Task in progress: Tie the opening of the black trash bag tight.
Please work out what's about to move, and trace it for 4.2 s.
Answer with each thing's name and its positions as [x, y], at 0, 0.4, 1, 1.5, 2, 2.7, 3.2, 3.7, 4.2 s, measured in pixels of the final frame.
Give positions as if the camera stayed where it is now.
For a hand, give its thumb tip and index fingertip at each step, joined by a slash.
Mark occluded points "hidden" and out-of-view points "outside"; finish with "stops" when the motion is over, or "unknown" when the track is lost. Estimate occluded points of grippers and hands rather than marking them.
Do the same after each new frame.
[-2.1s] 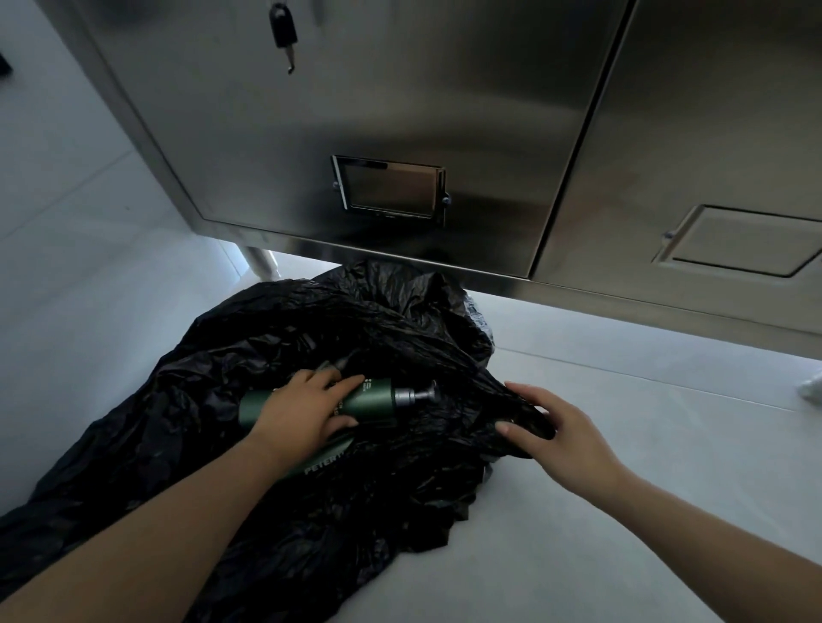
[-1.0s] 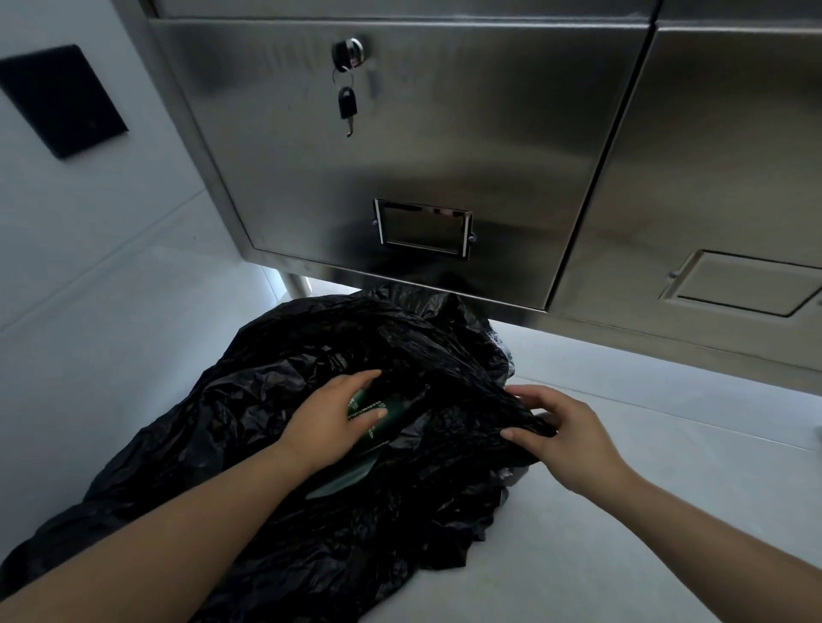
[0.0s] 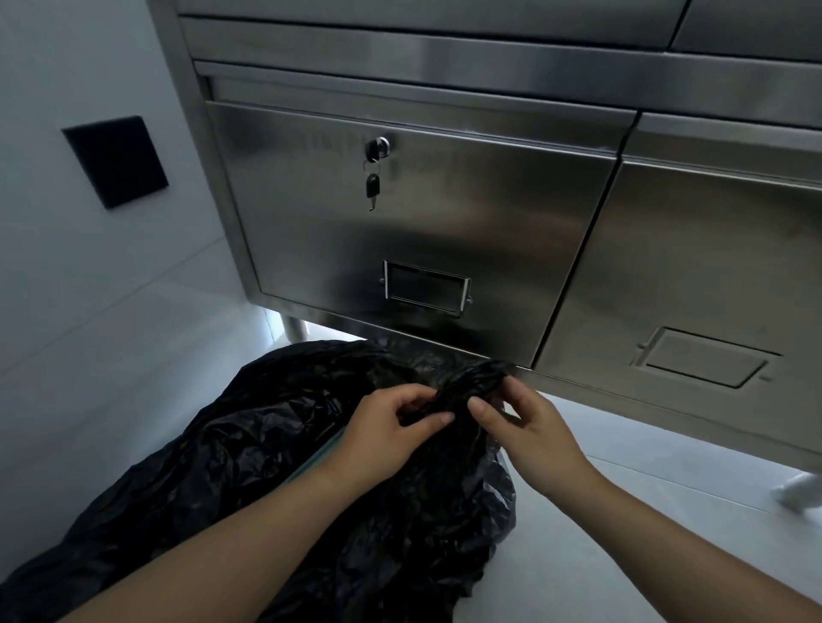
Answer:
black trash bag: [353, 501] [303, 509] [237, 534] [259, 518] [292, 470] [345, 465] [324, 455] [337, 455] [345, 461]
left hand: [452, 416]/[450, 401] [285, 416]/[284, 397] [100, 518]/[103, 487] [151, 478]/[157, 449] [273, 384]/[277, 328] [328, 419]/[328, 376] [282, 364]/[277, 365] [308, 364]/[310, 343] [343, 375]/[334, 351]
right hand: [470, 404]/[462, 381] [300, 344]/[293, 358] [202, 431]/[212, 430] [233, 425]/[223, 425] [332, 373]/[310, 370] [376, 370]/[391, 384] [381, 380]/[400, 394] [376, 386]/[391, 396] [356, 378]/[346, 342]

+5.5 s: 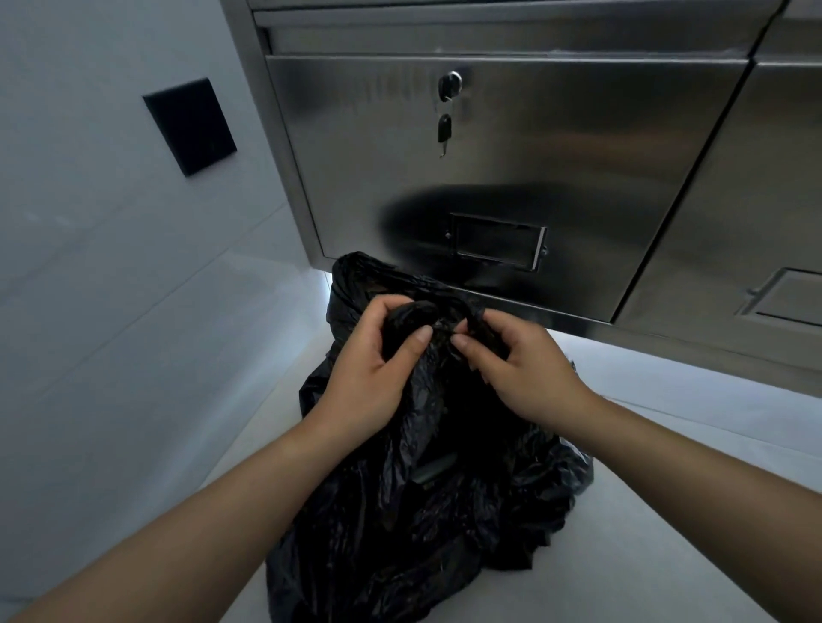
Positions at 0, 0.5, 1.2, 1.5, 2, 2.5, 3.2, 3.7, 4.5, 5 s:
black trash bag: [430, 450] [437, 460] [427, 443] [428, 444] [436, 446] [426, 449] [432, 451] [421, 443] [413, 440] [425, 437]
left hand: [428, 329]/[432, 308] [459, 345]/[455, 335] [422, 345]/[413, 317] [436, 353]/[410, 290] [447, 375]/[439, 354] [423, 348]/[430, 364] [467, 368]/[451, 344] [402, 339]/[407, 335] [402, 345]/[413, 346] [406, 329]/[425, 341]
right hand: [451, 336]/[454, 340] [446, 365]/[437, 350] [453, 342]/[453, 331] [444, 343]/[442, 333] [424, 365]/[428, 363] [445, 348]/[442, 357] [456, 328]/[455, 340] [429, 393]/[435, 333] [431, 371]/[419, 315] [433, 357]/[430, 340]

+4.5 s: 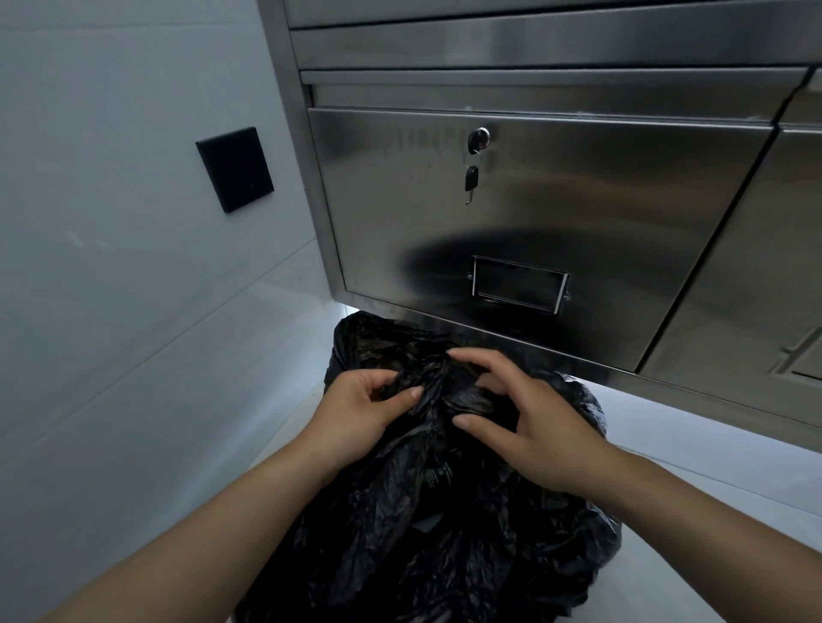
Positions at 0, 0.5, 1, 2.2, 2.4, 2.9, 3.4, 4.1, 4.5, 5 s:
black trash bag: [430, 488] [443, 486] [447, 491] [440, 490] [445, 494] [450, 492] [445, 492] [441, 487] [441, 491] [445, 481]
left hand: [422, 387]/[434, 389] [429, 372]/[447, 385] [439, 394]/[449, 389] [443, 424]/[450, 392] [447, 418]/[463, 391] [446, 420]/[458, 391] [459, 413]/[467, 403] [435, 384]/[463, 397] [450, 433]/[451, 413] [399, 395]/[401, 391]
right hand: [452, 417]/[443, 359] [455, 402]/[451, 384] [457, 397]/[469, 404] [457, 413]/[447, 386] [453, 403]/[448, 395] [460, 397]/[454, 397] [460, 403]/[463, 397] [463, 399]/[460, 392] [481, 419]/[477, 411] [533, 404]/[532, 405]

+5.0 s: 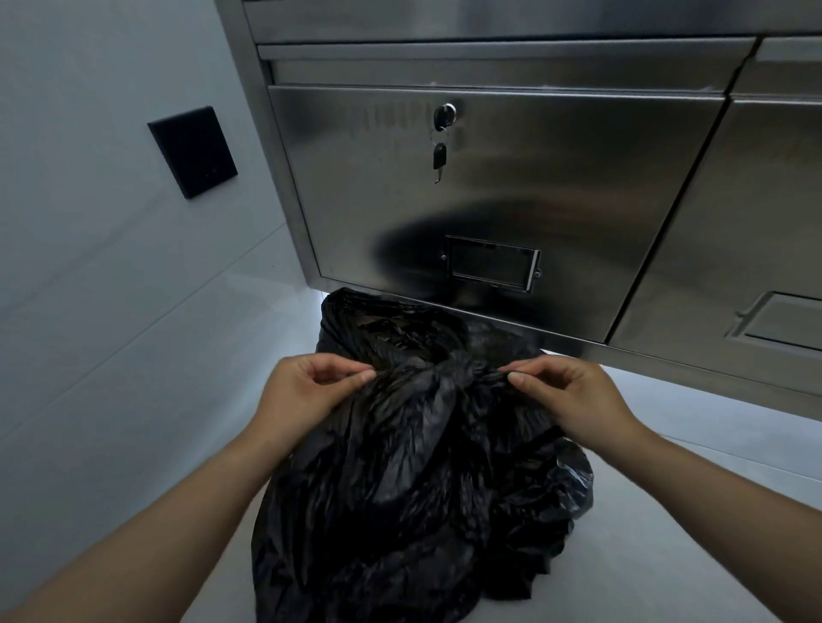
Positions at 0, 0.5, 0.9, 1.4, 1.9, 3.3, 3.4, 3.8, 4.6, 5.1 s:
black trash bag: [424, 456] [422, 461] [421, 472] [418, 480] [417, 473] [415, 496] [414, 496] [407, 504] [414, 487] [415, 473]
left hand: [375, 377]/[376, 372] [375, 330]/[383, 336] [390, 342]/[414, 362] [406, 378]/[416, 410] [409, 330]/[427, 357] [385, 400]/[400, 416] [384, 410]/[396, 425] [342, 395]/[356, 410] [347, 408]/[358, 421] [336, 394]/[353, 369]
right hand: [507, 378]/[506, 379] [476, 333]/[472, 341] [485, 339]/[478, 356] [465, 379]/[467, 400] [465, 335]/[458, 355] [464, 426]/[469, 442] [470, 439]/[472, 447] [501, 432]/[501, 434] [499, 442]/[492, 400] [498, 380]/[498, 376]

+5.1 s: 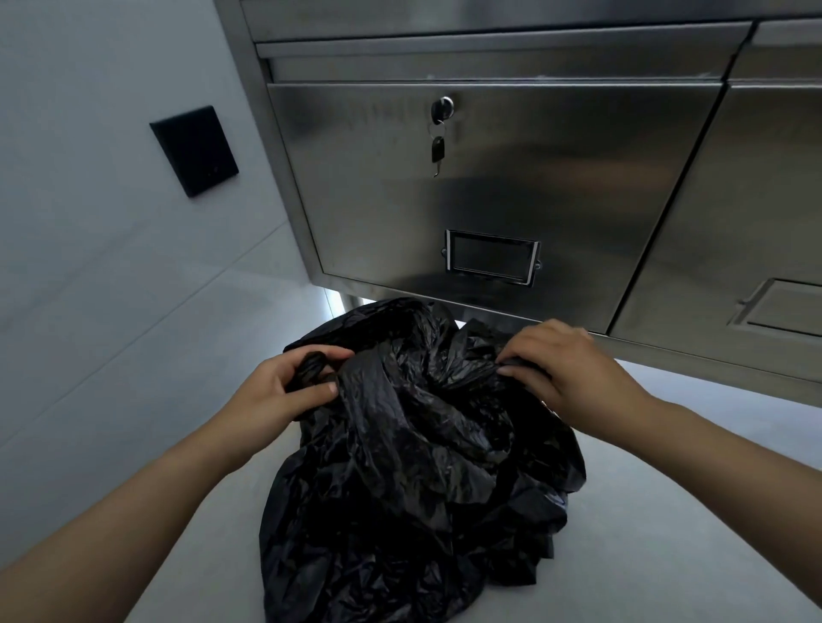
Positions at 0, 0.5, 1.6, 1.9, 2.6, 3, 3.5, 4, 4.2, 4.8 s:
black trash bag: [417, 460] [416, 456] [420, 465] [416, 475] [413, 479] [412, 474] [419, 464] [422, 476] stops
left hand: [339, 384]/[355, 360] [344, 366]/[352, 371] [400, 376]/[400, 360] [386, 390]/[392, 374] [342, 402]/[340, 391] [329, 367]/[335, 358] [372, 374]/[402, 343] [435, 393]/[445, 370] [453, 408]/[456, 371] [438, 396]/[449, 385]
right hand: [498, 368]/[498, 365] [498, 346]/[499, 346] [482, 363]/[498, 357] [490, 377]/[498, 378] [555, 374]/[576, 383] [547, 362]/[567, 375] [486, 346]/[454, 341] [453, 367]/[454, 347] [455, 367]/[458, 350] [438, 386]/[448, 368]

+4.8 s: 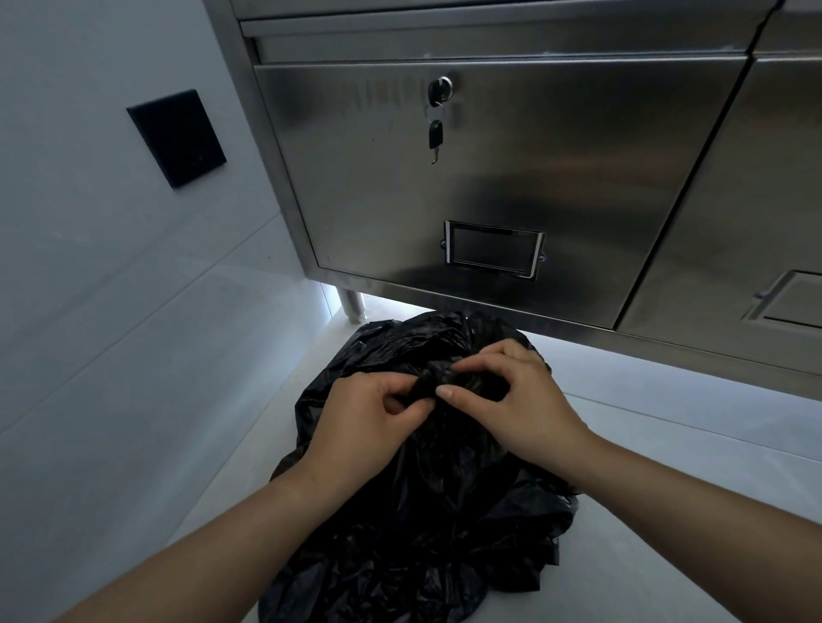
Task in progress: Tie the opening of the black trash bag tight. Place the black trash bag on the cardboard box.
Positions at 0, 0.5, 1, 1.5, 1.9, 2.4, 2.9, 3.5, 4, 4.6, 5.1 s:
black trash bag: [424, 482] [429, 480] [425, 471] [420, 462] [419, 462] [418, 468] [398, 403] hidden hidden hidden hidden
left hand: [437, 399]/[448, 388] [430, 423]/[412, 392] [429, 448]/[394, 384] [427, 475]/[408, 426] [419, 494]/[402, 460] [396, 457]/[381, 413] [351, 430]/[344, 393] unknown
right hand: [437, 389]/[448, 368] [436, 420]/[469, 367] [432, 456]/[452, 367] [422, 469]/[432, 400] [401, 484]/[407, 442] [418, 457]/[419, 429] [432, 432]/[445, 393] unknown

